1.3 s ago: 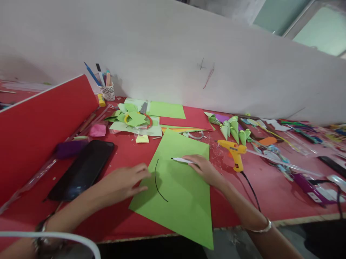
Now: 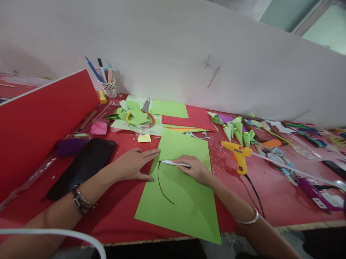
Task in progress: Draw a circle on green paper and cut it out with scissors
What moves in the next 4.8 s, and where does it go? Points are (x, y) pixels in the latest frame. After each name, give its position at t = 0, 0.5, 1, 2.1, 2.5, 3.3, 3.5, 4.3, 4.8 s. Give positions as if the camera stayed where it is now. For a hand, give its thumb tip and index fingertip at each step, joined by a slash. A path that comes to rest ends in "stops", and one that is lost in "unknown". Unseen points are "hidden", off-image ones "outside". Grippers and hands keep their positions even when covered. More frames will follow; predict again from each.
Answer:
green paper sheet with drawn circle: (181, 180) (181, 180) (181, 180) (181, 180) (182, 179) (180, 163) (180, 163) stops
white marker with black tip: (175, 164) (178, 158) (177, 165) (179, 157) (187, 150) (173, 157) (173, 158) (171, 153) (180, 144)
left hand: (152, 180)/(161, 153) (152, 180)/(161, 151) (152, 180)/(160, 153) (152, 180)/(159, 153) (153, 184)/(158, 157) (137, 161)/(150, 157) (133, 161)/(150, 156) (134, 161)/(150, 157) (131, 162)/(150, 159)
right hand: (178, 166)/(171, 163) (180, 161)/(175, 157) (179, 169)/(174, 166) (181, 161)/(177, 157) (187, 154)/(185, 151) (175, 159)/(171, 158) (175, 159)/(170, 158) (173, 155)/(169, 154) (182, 147)/(179, 144)

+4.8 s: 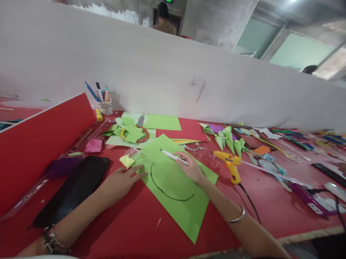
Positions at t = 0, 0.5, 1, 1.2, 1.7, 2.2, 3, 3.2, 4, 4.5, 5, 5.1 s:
green paper sheet with drawn circle: (174, 180) (174, 187) (172, 187) (172, 187) (172, 187) (175, 190) stops
white marker with black tip: (174, 157) (181, 153) (179, 158) (177, 161) (177, 163) (170, 175) (165, 181) (165, 177) (170, 166) (168, 176) (165, 178) (165, 179)
yellow sticky note pad: (126, 161) (126, 161) (123, 163) (123, 162) (127, 151) stops
clear plastic wrapper: (133, 153) (133, 153) (130, 155) (129, 155) (124, 140) (126, 142) stops
left hand: (126, 179)/(146, 174) (134, 176)/(141, 177) (129, 162)/(124, 150) (129, 160)/(125, 150) (127, 145)/(127, 138) (139, 174)/(145, 165) (140, 174)/(147, 166) (140, 174)/(147, 166) (139, 175)/(147, 165) (139, 175)/(148, 166) (138, 181)/(144, 170) (138, 182)/(144, 170)
right hand: (176, 160)/(173, 157) (184, 157)/(180, 156) (181, 164)/(177, 161) (180, 167)/(176, 164) (179, 167)/(175, 166) (173, 178)/(169, 176) (166, 182)/(163, 183) (166, 179)/(164, 180) (170, 168)/(168, 166) (168, 178)/(165, 176) (166, 181)/(164, 180) (166, 182)/(164, 181)

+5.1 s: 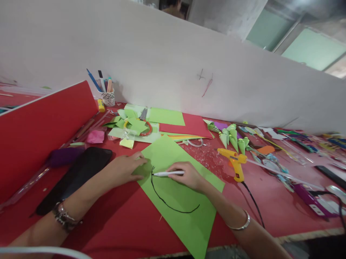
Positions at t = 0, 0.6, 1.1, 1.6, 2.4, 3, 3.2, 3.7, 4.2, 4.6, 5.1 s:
green paper sheet with drawn circle: (178, 185) (179, 186) (178, 185) (181, 188) (174, 190) (169, 178) (178, 184) stops
white marker with black tip: (168, 173) (168, 168) (177, 159) (176, 166) (178, 153) (166, 151) (164, 146) (184, 157) (177, 171) (177, 174) (175, 170)
left hand: (141, 175)/(146, 163) (141, 176)/(146, 163) (140, 177)/(146, 163) (155, 193)/(148, 177) (151, 212)/(147, 189) (157, 228)/(161, 197) (157, 207)/(164, 186) (146, 181)/(150, 162) stops
right hand: (169, 176)/(166, 176) (169, 171)/(166, 170) (177, 162)/(176, 162) (176, 170)/(174, 169) (183, 157)/(179, 156) (169, 147)/(166, 151) (167, 142)/(163, 145) (184, 162)/(181, 156) (178, 173)/(173, 170) (178, 176)/(172, 173) (175, 172)/(171, 170)

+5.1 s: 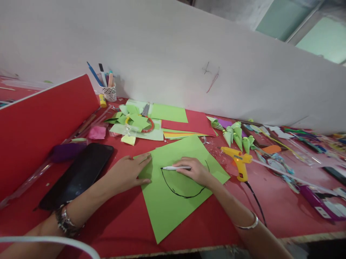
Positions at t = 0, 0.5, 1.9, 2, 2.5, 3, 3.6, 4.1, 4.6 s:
white marker with black tip: (176, 168) (175, 161) (178, 171) (179, 170) (178, 162) (178, 168) (178, 167) (178, 164) (186, 153)
left hand: (148, 179)/(151, 158) (149, 177)/(153, 158) (149, 182)/(156, 164) (148, 183)/(156, 165) (145, 169)/(146, 155) stops
right hand: (176, 170)/(172, 168) (175, 163)/(171, 161) (181, 171)/(177, 170) (181, 171)/(176, 170) (181, 162)/(178, 161) (182, 170)/(178, 170) (181, 168)/(179, 169) (181, 165)/(178, 164) (185, 155)/(184, 153)

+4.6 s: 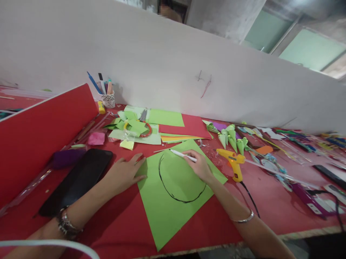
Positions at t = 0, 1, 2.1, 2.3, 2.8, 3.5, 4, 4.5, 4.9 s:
green paper sheet with drawn circle: (176, 185) (176, 183) (181, 191) stops
white marker with black tip: (183, 155) (187, 158) (192, 157) (176, 173) (173, 175) (180, 160) (173, 169) (172, 175) (174, 171)
right hand: (183, 158)/(182, 156) (186, 159)/(185, 159) (194, 158)/(192, 156) (180, 175)/(177, 175) (175, 176)/(174, 176) (180, 164)/(179, 164) (175, 171)/(173, 171) (174, 176)/(172, 176) (176, 173)/(174, 172)

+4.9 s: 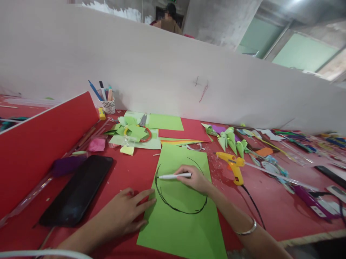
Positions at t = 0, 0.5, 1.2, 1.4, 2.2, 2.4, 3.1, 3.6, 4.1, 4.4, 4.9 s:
green paper sheet with drawn circle: (182, 198) (182, 198) (179, 193) (176, 192) (176, 186) (176, 185) (180, 190) stops
white marker with black tip: (175, 176) (180, 162) (207, 169) (199, 167) (190, 159) (189, 157) (189, 154) (169, 176) (169, 185) (167, 171) (169, 184)
left hand: (144, 216)/(156, 202) (142, 215)/(156, 201) (144, 233)/(149, 228) (144, 231)/(152, 223) (158, 236)/(166, 216) (152, 228)/(161, 209) (141, 175)/(146, 161) (140, 178)/(145, 163) stops
right hand: (176, 177)/(175, 177) (180, 165)/(179, 164) (210, 174)/(206, 173) (205, 174)/(201, 174) (194, 164)/(191, 167) (193, 163)/(189, 164) (192, 158)/(187, 150) (174, 176)/(171, 174) (173, 184)/(171, 183) (172, 173)/(170, 173) (174, 183)/(171, 182)

